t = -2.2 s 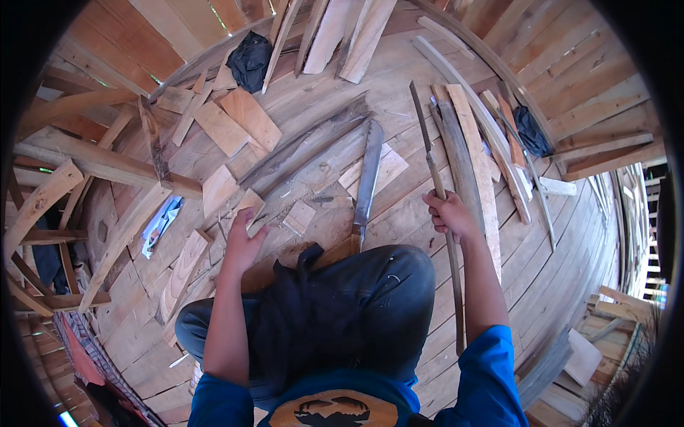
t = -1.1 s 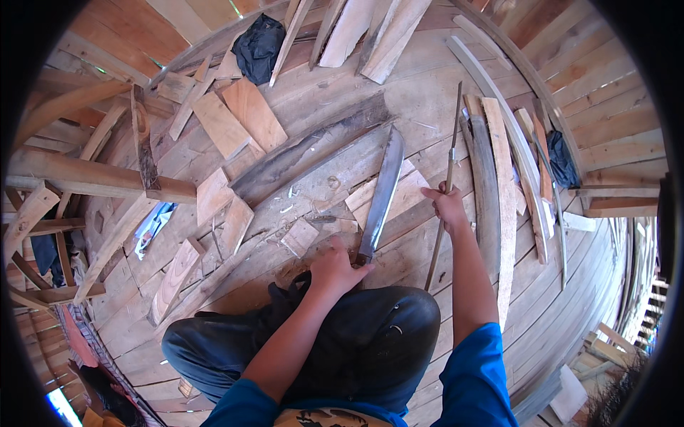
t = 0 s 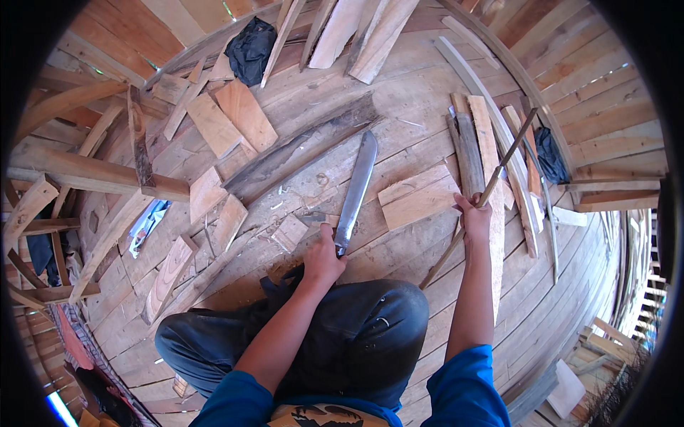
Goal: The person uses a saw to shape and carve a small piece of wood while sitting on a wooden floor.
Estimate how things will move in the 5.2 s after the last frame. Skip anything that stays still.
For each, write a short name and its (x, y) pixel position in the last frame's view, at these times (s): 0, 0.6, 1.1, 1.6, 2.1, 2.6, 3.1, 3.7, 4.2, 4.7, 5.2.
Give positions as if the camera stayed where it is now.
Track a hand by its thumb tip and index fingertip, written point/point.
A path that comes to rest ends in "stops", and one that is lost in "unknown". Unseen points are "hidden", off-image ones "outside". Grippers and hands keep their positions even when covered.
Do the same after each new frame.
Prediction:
long-handled hand saw: (492, 184) (543, 205) (572, 242) (565, 281) (605, 285) (563, 260) (532, 259) (541, 271) (578, 284) (569, 284) (548, 283)
small flat wooden board: (420, 201) (446, 226) (461, 306) (470, 334) (524, 329) (471, 326) (419, 336) (426, 342) (474, 329) (459, 336) (433, 348)
narrow wood strip: (413, 185) (431, 203) (440, 279) (433, 279) (296, 199) (340, 225) (333, 228) stops
left hand: (346, 257)/(329, 231) (359, 244)/(349, 224) (405, 312)/(411, 297) (391, 324)/(400, 307) (269, 255)/(276, 248) (315, 233)/(306, 227) (398, 318)/(395, 302) (397, 304)/(394, 300) (336, 291)/(338, 265) (312, 345)/(282, 329) (366, 376)/(370, 363)
right hand: (456, 195)/(472, 200) (497, 213)/(517, 219) (523, 263)/(539, 267) (492, 302)/(523, 305) (541, 293)/(563, 302) (489, 289)/(522, 292) (445, 302)/(484, 302) (451, 309)/(486, 311) (500, 301)/(528, 309) (478, 310)/(511, 315) (460, 309)/(492, 317)

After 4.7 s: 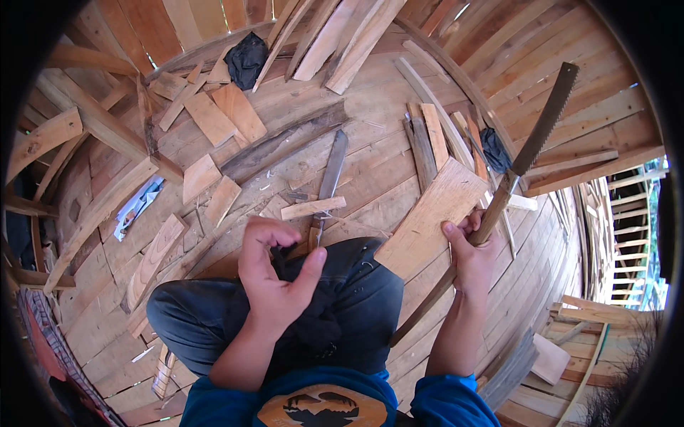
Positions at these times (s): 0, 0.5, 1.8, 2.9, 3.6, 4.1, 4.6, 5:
long-handled hand saw: (504, 190) (487, 189) (398, 320) (384, 327) (384, 316) (386, 314) (381, 326) (382, 326)
small flat wooden board: (432, 219) (414, 225) (392, 284) (384, 301) stops
left hand: (320, 253)/(297, 234) (362, 304)/(364, 288) (357, 309)/(375, 298) (354, 320)/(372, 309) (358, 323)/(371, 313) (352, 326)/(366, 313) stops
right hand: (442, 223)/(469, 225) (428, 220)/(454, 225) (414, 336)/(410, 352) (403, 344)/(396, 365) (398, 334)/(393, 353) (396, 335)/(392, 352) (396, 342)/(394, 359) (393, 341)/(395, 356)

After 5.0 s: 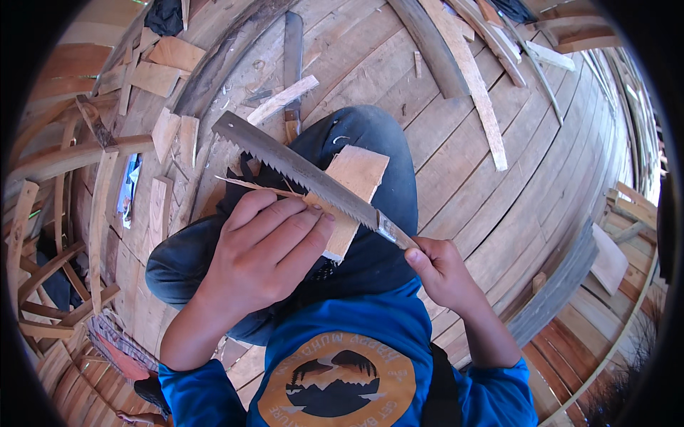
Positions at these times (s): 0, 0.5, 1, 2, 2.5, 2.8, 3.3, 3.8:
long-handled hand saw: (387, 227) (388, 219) (387, 216) (403, 185) (383, 216) (389, 213) (389, 204) (393, 203)
right hand: (402, 251)/(414, 268) (411, 236)/(418, 266) (403, 239)/(413, 262) (408, 228)/(416, 255) (395, 237)/(411, 256) (404, 234)/(422, 254) (403, 228)/(418, 252) (403, 225)/(419, 249)

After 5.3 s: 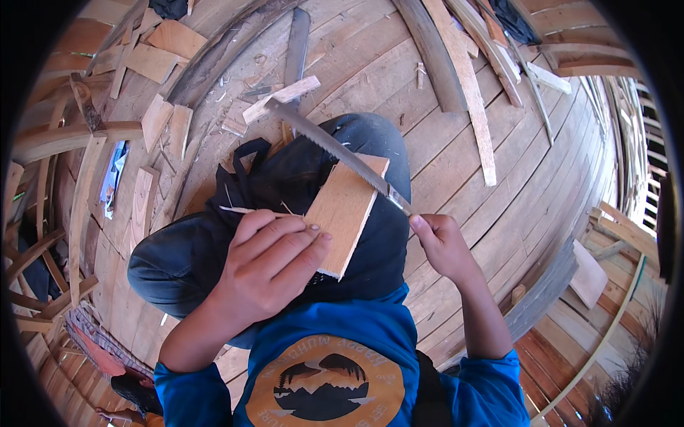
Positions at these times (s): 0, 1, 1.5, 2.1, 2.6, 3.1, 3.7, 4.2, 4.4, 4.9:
long-handled hand saw: (395, 196) (410, 190) (380, 207) (373, 197) (367, 178) (359, 197) (377, 184) (373, 174) (378, 161) (378, 176)
small flat wooden board: (344, 213) (338, 213) (338, 202) (335, 199) (321, 186) (322, 188) (331, 201) (324, 191) (319, 185) (318, 194)
left hand: (311, 252)/(324, 237) (299, 252)/(310, 235) (314, 247)/(309, 229) (319, 230)/(305, 220) (312, 220)/(295, 214) (314, 226)/(298, 218) (324, 244)/(304, 235) (310, 232)/(292, 224) (305, 225)/(287, 216) (303, 235)/(285, 225)
right hand: (405, 215)/(418, 241) (417, 218)/(431, 245) (387, 234)/(399, 258) (384, 221)/(393, 246) (373, 199)/(388, 228) (368, 220)/(387, 241) (386, 203)/(402, 231) (385, 197)/(402, 223) (384, 208)/(404, 231) (386, 202)/(405, 227)

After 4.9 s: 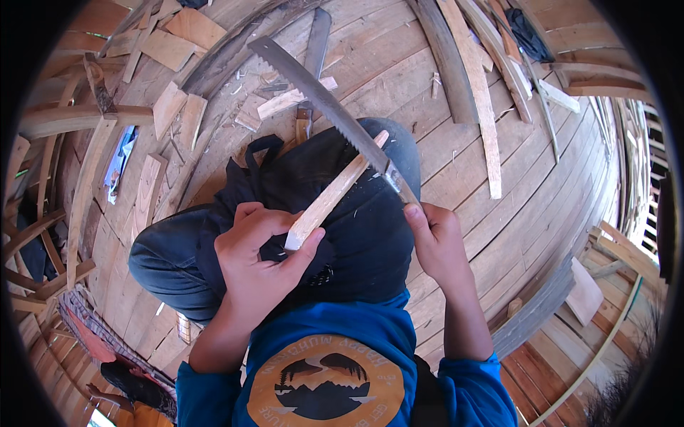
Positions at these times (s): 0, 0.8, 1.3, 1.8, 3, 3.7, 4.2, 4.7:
long-handled hand saw: (393, 177) (376, 190) (378, 181) (388, 162) (392, 214) (392, 212) (391, 222) (388, 213)
small flat wooden board: (337, 190) (339, 190) (337, 185) (337, 187) (353, 198) (352, 198) (354, 202) (349, 198)
left hand: (318, 229)/(301, 218) (326, 232)/(310, 223) (324, 228)/(308, 216) (322, 231)/(306, 218) (325, 246)/(326, 221) (321, 243)/(321, 220) (326, 249)/(326, 228) (323, 243)/(321, 220)
right hand: (400, 204)/(415, 229) (386, 213)/(402, 243) (389, 203)/(404, 233) (400, 188)/(415, 218) (401, 240)/(414, 262) (400, 237)/(419, 260) (401, 241)/(419, 259) (394, 238)/(418, 259)

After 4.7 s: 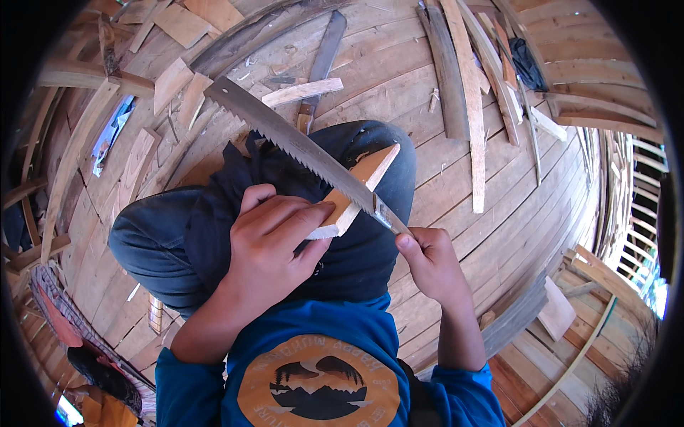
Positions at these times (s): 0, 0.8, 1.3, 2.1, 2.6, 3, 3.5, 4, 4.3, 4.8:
long-handled hand saw: (384, 212) (375, 248) (379, 208) (360, 208) (364, 209) (361, 210) (368, 203) (371, 200) (372, 198) (348, 238)
small flat wooden board: (355, 191) (357, 197) (351, 191) (351, 177) stops
left hand: (323, 234)/(327, 209) (327, 230)/(328, 221) (336, 237)/(322, 219) (327, 221)/(323, 201) (331, 224)/(329, 206) (326, 224)/(321, 212) (329, 228)/(324, 213) (329, 227)/(321, 213) (330, 230)/(322, 222) (325, 229)/(323, 211)
right hand: (390, 236)/(407, 260) (387, 270)/(401, 278) (398, 229)/(388, 246) (371, 232)/(380, 245) (369, 230)/(385, 239) (371, 230)/(385, 242) (369, 225)/(387, 234) (371, 224)/(392, 236) (371, 226)/(393, 232) (356, 256)/(382, 261)

